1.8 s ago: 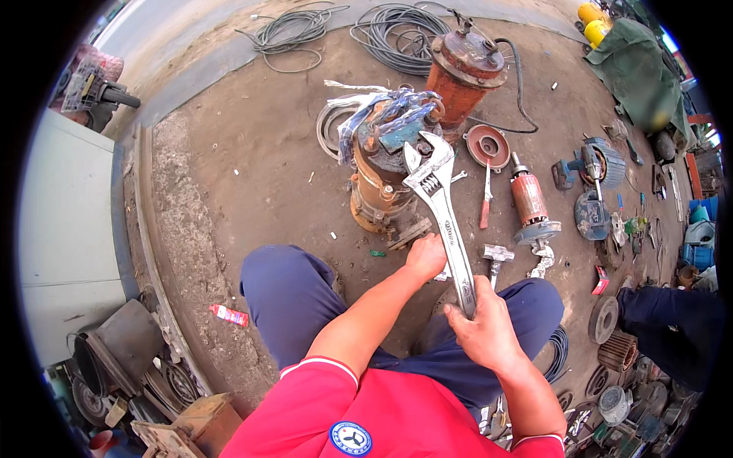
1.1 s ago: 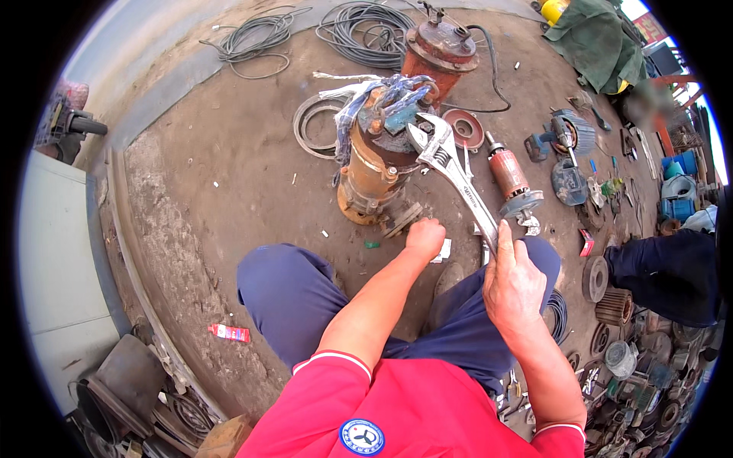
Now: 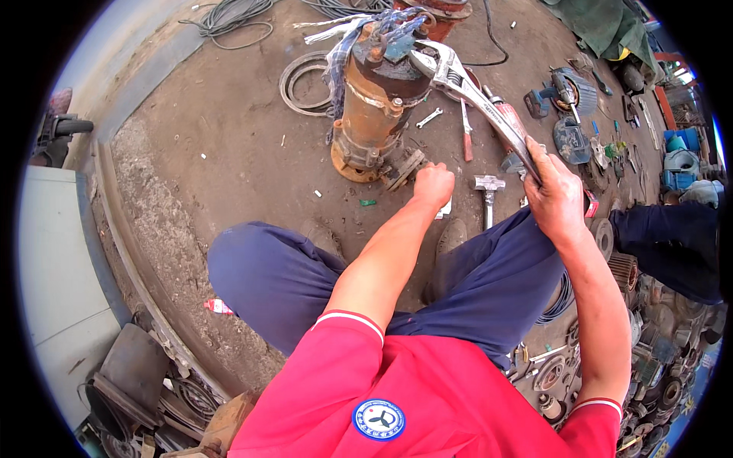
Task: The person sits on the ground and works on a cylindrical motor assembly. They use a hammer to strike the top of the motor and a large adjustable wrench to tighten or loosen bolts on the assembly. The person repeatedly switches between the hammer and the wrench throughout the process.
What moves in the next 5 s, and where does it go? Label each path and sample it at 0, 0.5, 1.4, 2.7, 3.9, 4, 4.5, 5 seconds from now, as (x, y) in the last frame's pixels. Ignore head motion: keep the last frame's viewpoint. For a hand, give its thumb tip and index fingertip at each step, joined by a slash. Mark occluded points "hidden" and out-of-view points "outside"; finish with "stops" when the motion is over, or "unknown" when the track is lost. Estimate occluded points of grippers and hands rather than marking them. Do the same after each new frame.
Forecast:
large silver adjustable wrench: (481, 103) (476, 113) (505, 96) (487, 105) (478, 125) (482, 131) stops
rusty cylindrical pump motor with rope handle: (373, 109) (373, 109) (373, 109) (369, 129) (376, 129) stops
left hand: (441, 184)/(441, 182) (440, 183)/(440, 179) (349, 32)/(332, 24) (354, 38)/(335, 57) (364, 37)/(344, 55) stops
right hand: (532, 176)/(527, 138) (528, 180)/(524, 142) (545, 161)/(545, 151) (533, 165)/(527, 129) (494, 176)/(500, 163) (479, 151)/(480, 147) (440, 81)/(431, 90) (430, 78)/(425, 91)

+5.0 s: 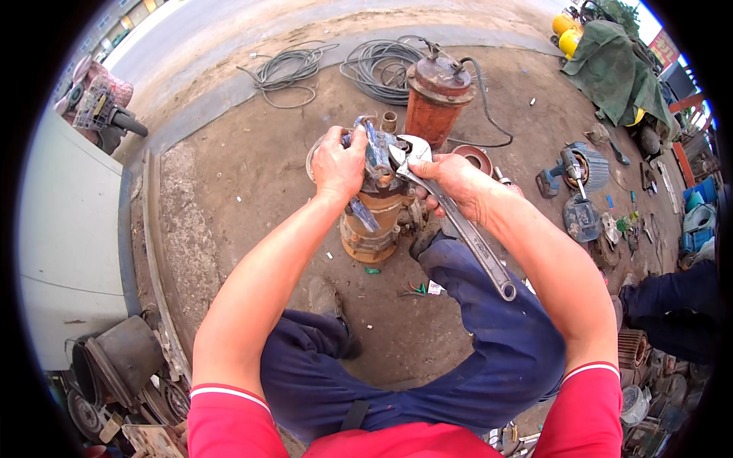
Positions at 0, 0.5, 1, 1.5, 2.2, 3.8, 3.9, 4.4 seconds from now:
large silver adjustable wrench: (454, 213) (450, 214) (455, 217) (455, 215) (444, 221) (438, 225) (440, 212) (433, 218)
steel sledge hammer: hidden hidden hidden hidden hidden (506, 343) (540, 331) (493, 333)
rusty cylindrical pump motor with rope handle: (373, 204) (374, 208) (381, 207) (367, 185) stops
left hand: (361, 130)/(350, 139) (360, 128)/(347, 137) (362, 130)/(346, 135) (457, 235)/(477, 216) (439, 235)/(451, 222) (426, 229)/(438, 219) (428, 220)/(439, 212) (424, 218)/(431, 213)
right hand: (410, 163)/(408, 175) (411, 166)/(407, 180) (474, 247)/(462, 253) (511, 217)/(466, 229) (549, 240)/(552, 233) (491, 400)/(497, 382) (516, 392)/(524, 373) (480, 392)/(485, 374)

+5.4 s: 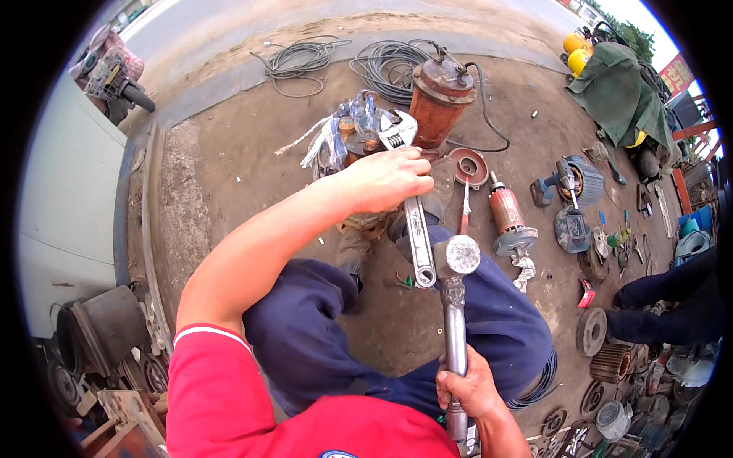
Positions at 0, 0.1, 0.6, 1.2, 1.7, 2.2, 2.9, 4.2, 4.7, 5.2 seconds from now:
large silver adjustable wrench: (411, 202) (414, 200) (408, 201) (405, 201) (392, 201) (399, 198) (407, 198) (433, 170) (423, 182) (409, 189)
steel sledge hammer: (455, 305) (466, 304) (451, 295) (475, 293) (502, 293) hidden hidden hidden hidden hidden
rusty cylindrical pump motor with rope handle: (363, 160) (363, 160) (363, 160) (363, 160) (363, 160) (363, 160) (363, 160) (362, 182) stops
left hand: (410, 194)/(416, 189) (409, 194)/(413, 189) (405, 193)/(405, 188) (405, 195)/(402, 188) (389, 197)/(394, 187) (401, 219)/(405, 206) (416, 235)/(426, 220) (387, 127)/(379, 121) (387, 136)/(374, 128) (384, 134)/(371, 126)
right hand: (441, 373)/(449, 357) (447, 370)/(454, 355) (432, 364)/(441, 351) (436, 359)/(447, 347) (478, 370)/(480, 351) (495, 349)/(497, 345) (525, 243)/(529, 221) (425, 229)/(428, 217) (428, 245)/(431, 201) (405, 240)/(415, 199)

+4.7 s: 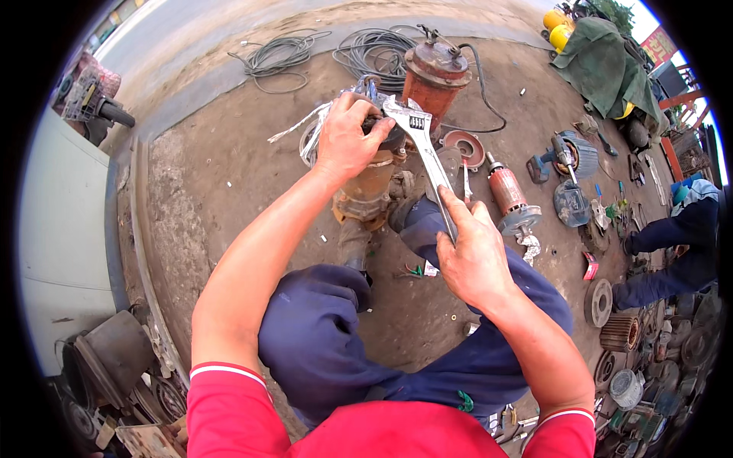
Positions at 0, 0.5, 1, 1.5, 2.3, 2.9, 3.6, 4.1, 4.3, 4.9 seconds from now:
large silver adjustable wrench: (434, 169) (416, 178) (441, 156) (450, 146) (457, 130) (428, 129) (425, 152) (439, 150) (444, 161) (434, 180)
rusty cylindrical pump motor with rope handle: (365, 174) (369, 176) (377, 177) (382, 180) (381, 172) (381, 153) stops
left hand: (389, 125)/(373, 117) (386, 122)/(370, 115) (395, 121)/(378, 120) (411, 121)/(394, 120) (416, 114)/(401, 115) (493, 395)/(504, 366) (470, 420)/(473, 392) (407, 214)/(405, 190) (426, 193)/(450, 159) (477, 194)/(497, 179)
right hand: (446, 235)/(445, 189) (421, 232)/(427, 188) (472, 219)/(459, 177) (489, 195)/(476, 162) (499, 170)/(485, 147) (481, 179)/(470, 146) (460, 217)/(463, 180) (478, 211)/(473, 178) (476, 210)/(475, 177) (507, 196)/(503, 189)

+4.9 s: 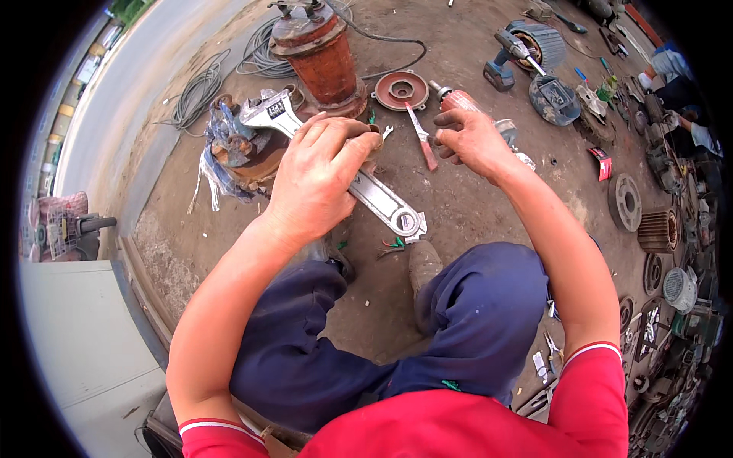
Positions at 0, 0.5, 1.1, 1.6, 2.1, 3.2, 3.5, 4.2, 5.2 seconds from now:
large silver adjustable wrench: (332, 163) (309, 156) (288, 176) (292, 173) (285, 174) (291, 196) stops
steel sledge hammer: hidden hidden hidden hidden hidden hidden hidden (539, 231) (268, 271)
short rusty pipe fitting: hidden (364, 140) (375, 157) (373, 159) (372, 160) (376, 162) (376, 162) hidden hidden
left hand: (364, 166)/(375, 136) (427, 251)/(415, 239) (392, 285)/(374, 272) (384, 277)/(374, 267) (366, 273)/(364, 242) (320, 285)/(318, 262) (380, 234)/(379, 206) (408, 168)/(396, 147) (413, 172)/(405, 157)
right hand: (437, 134)/(434, 125) (357, 132)/(363, 134) (372, 149)/(373, 156) (373, 147)/(375, 155) (371, 150)/(375, 155) (487, 292)/(495, 287) (471, 293)/(479, 284) (541, 258)/(547, 242) (258, 323)/(275, 273)

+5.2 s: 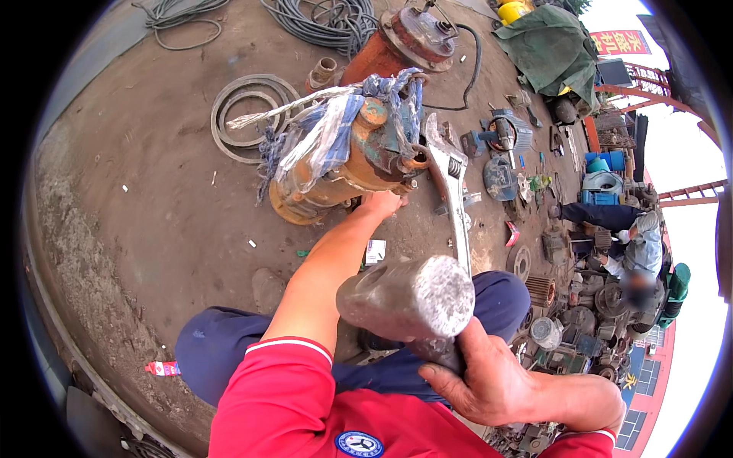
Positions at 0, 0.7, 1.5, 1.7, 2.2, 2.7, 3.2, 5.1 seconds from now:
large silver adjustable wrench: (456, 206) (454, 202) (455, 220) (459, 220) (468, 231) (458, 238) stops
steel sledge hammer: (421, 321) (449, 297) (419, 352) (459, 291) (461, 310) (441, 354) (436, 373) (453, 286)
left hand: (399, 205)/(396, 188) (394, 201)/(391, 180) (395, 189)/(390, 176) (395, 194)/(388, 180) (411, 189)/(403, 177) (410, 193)/(398, 178) (407, 196)/(395, 180) (377, 185)/(367, 165)
right hand: (423, 374)/(441, 325) (451, 347)/(475, 317) (445, 367)/(459, 331) (459, 335)/(479, 309) (460, 351)/(480, 324) (451, 385)/(467, 351) (454, 389)/(470, 357) (457, 302)/(463, 295)

